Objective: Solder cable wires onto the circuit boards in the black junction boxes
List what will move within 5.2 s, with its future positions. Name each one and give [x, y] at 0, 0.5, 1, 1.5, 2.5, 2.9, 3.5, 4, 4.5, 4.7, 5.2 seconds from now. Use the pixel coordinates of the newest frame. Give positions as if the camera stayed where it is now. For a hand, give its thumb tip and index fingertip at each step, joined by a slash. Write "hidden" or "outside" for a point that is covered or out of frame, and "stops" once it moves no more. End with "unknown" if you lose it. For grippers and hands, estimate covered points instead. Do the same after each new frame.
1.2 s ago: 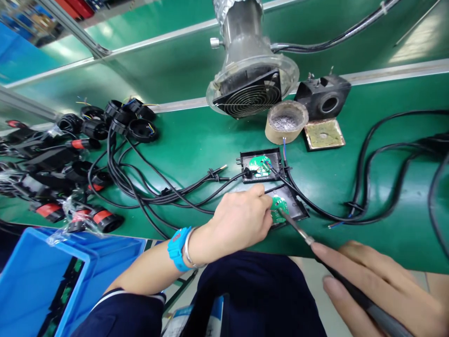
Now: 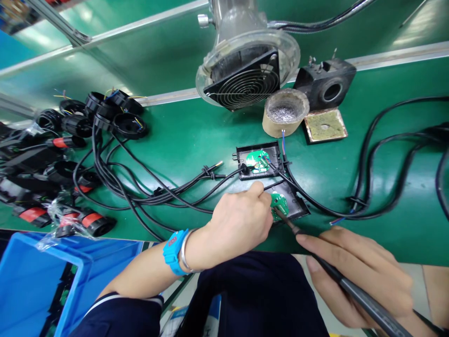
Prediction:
soldering iron: [333, 273] [328, 280] [351, 289] [318, 247] [341, 270] [339, 264] [338, 269] [361, 279] [369, 259] [359, 244] [330, 234]
right hand: [317, 256]/[302, 241] [311, 258]/[297, 247] [317, 283]/[310, 262] [300, 231]/[292, 219] [323, 252]/[307, 242] [324, 249]/[304, 236] [324, 245]/[308, 241] [334, 257]/[318, 247] [332, 238]/[328, 223] [319, 224]/[321, 212] [295, 222]/[304, 201]

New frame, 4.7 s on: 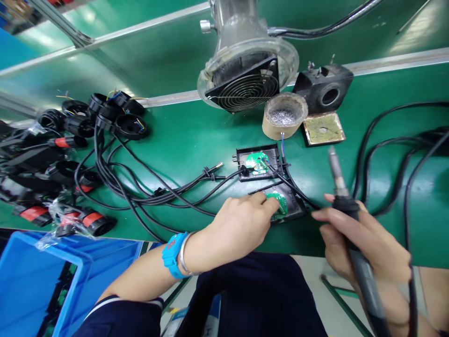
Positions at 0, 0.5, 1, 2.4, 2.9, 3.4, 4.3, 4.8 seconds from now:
soldering iron: [355, 245] [327, 235] [374, 240] [343, 225] [341, 219] [363, 222] [445, 112] [361, 106]
black cable with round socket: [164, 184] [167, 189] [167, 190] [168, 191] [167, 189] [167, 191] [153, 203] [153, 203]
left hand: [266, 215]/[268, 214] [269, 213]/[266, 214] [265, 211]/[264, 213] [268, 213]/[267, 213] [267, 212]/[267, 213] [266, 212]/[266, 214] [271, 205]/[265, 183] [259, 199]/[260, 172]
right hand: [316, 225]/[319, 214] [293, 224]/[302, 202] [349, 243]/[332, 233] [326, 222]/[313, 239] [323, 216]/[314, 231] [350, 224]/[339, 231] [384, 105]/[391, 91] [334, 103]/[341, 93]

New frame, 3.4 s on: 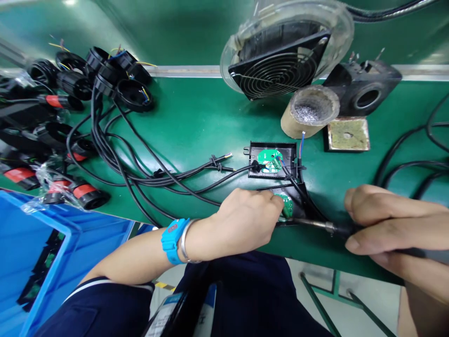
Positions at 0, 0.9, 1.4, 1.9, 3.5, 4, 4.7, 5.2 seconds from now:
soldering iron: [386, 245] outside [403, 115] outside hidden [372, 289] [371, 256] [327, 214]
black junction box with green circuit board: [272, 160] [272, 160] [272, 160] hidden [265, 153] stops
black cable with round socket: [167, 173] [147, 184] stops
black power cord with strain relief: [420, 190] [420, 190] [420, 190] [405, 251] [426, 313] [349, 311] [337, 265] [324, 217]
left hand: [271, 213]/[270, 214] [280, 208]/[277, 183] [267, 199]/[273, 171] [294, 176]/[295, 167] [271, 193]/[269, 180] [279, 203]/[285, 213] [300, 238]/[284, 234] [290, 216]/[278, 215]
right hand: [366, 243]/[355, 250] [437, 118]/outside [371, 106]/[383, 96] [409, 170]/[442, 131] [439, 319]/outside [318, 274]/[338, 275] [307, 241]/[339, 233] [304, 205]/[305, 198]

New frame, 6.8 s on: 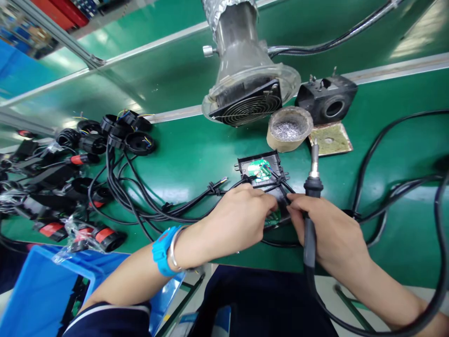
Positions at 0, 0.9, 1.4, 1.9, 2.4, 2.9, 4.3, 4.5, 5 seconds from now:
soldering iron: [311, 220] [388, 251] [338, 255] [337, 248] [339, 247] [330, 255] [392, 274] [395, 279] [380, 277]
black power cord with strain relief: [298, 243] [312, 245] [307, 245] [307, 244] [306, 245] [305, 244] [319, 246] stops
left hand: [266, 209]/[273, 213] [266, 201]/[272, 198] [263, 201]/[273, 198] [265, 201]/[274, 199] [266, 202]/[275, 199] [267, 201]/[275, 198] [268, 210]/[268, 211] stops
right hand: [298, 212]/[292, 206] [344, 241]/[338, 213] [322, 249]/[309, 233] [322, 242]/[311, 228] [323, 239]/[313, 226] [318, 244]/[309, 234] [372, 264]/[364, 244] [374, 268]/[367, 247] [358, 267]/[346, 246]

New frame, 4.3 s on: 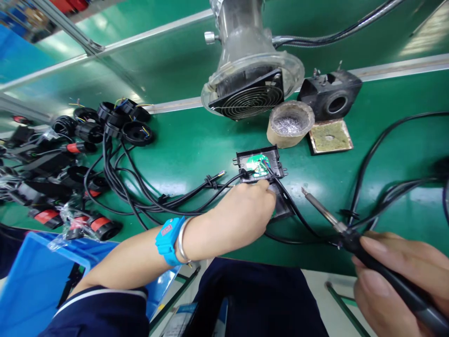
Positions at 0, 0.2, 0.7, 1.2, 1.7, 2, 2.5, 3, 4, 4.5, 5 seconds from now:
soldering iron: [382, 269] [384, 273] [369, 272] [333, 258] [334, 253] [335, 252] [321, 260] [346, 277] [406, 120] [347, 125] [347, 125]
black power cord with strain relief: [312, 242] [314, 242] [313, 243] [300, 238] [298, 235] [298, 236] [294, 238] [303, 241] [291, 266] stops
black power cord with strain relief: [350, 214] [350, 214] [350, 214] [350, 214] [350, 214] [350, 214] [350, 214] [350, 214] [350, 214] [322, 222] [296, 229]
left hand: [263, 205]/[264, 206] [265, 205]/[263, 208] [266, 201]/[265, 206] [267, 198]/[265, 203] [265, 196]/[265, 205] [266, 194]/[265, 203] [266, 197]/[267, 202] [267, 194]/[266, 201] [255, 194]/[266, 181] [247, 200]/[257, 184] [218, 210]/[239, 209]
right hand: [363, 260]/[357, 239] [365, 264]/[359, 242] [349, 263]/[339, 241] [315, 249]/[305, 232] [317, 247]/[308, 228] [317, 245]/[308, 225] [308, 250]/[301, 237] [335, 271]/[321, 251] [356, 110]/[364, 96] [290, 187]/[299, 178] [279, 247]/[292, 244]

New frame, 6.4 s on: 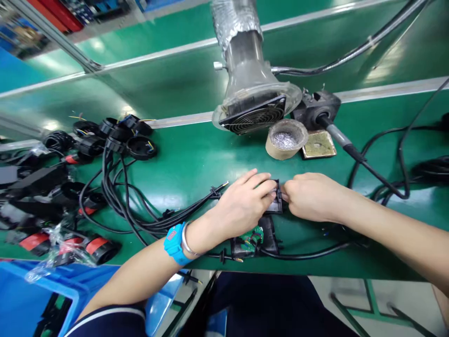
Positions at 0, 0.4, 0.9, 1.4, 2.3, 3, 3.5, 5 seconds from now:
black junction box with green circuit board: [267, 197] [261, 195] [245, 197] [251, 192] [252, 192] [249, 190] [263, 196] [263, 196]
black power cord with strain relief: hidden [298, 202] [349, 216] stops
black cable with round socket: [189, 214] [189, 214] [187, 213] [194, 205] [184, 205] [178, 212] [187, 218] [185, 212]
left hand: [266, 203]/[275, 197] [262, 217]/[276, 196] [245, 215]/[234, 193] [255, 202]/[244, 197] [232, 184]/[236, 184] [232, 189]/[234, 187] [236, 199]/[237, 205] [237, 195]/[240, 196]

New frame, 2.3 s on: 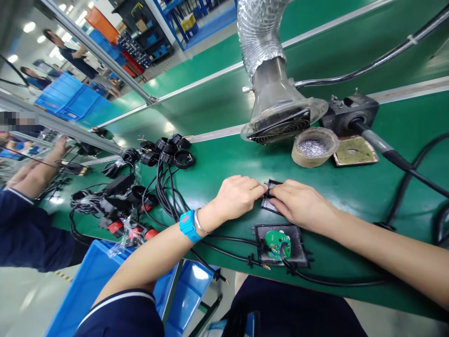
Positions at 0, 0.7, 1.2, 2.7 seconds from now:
black junction box with green circuit board: [279, 198] [276, 197] [290, 203] [291, 203]
black cable with round socket: [214, 208] [210, 213] [217, 220] [215, 214]
left hand: [259, 190]/[263, 190] [259, 194]/[261, 193] [263, 204]/[264, 210] [264, 200]/[267, 201]
right hand: [271, 199]/[272, 199] [270, 195]/[271, 198] [274, 206]/[276, 216] [289, 221]/[291, 184]

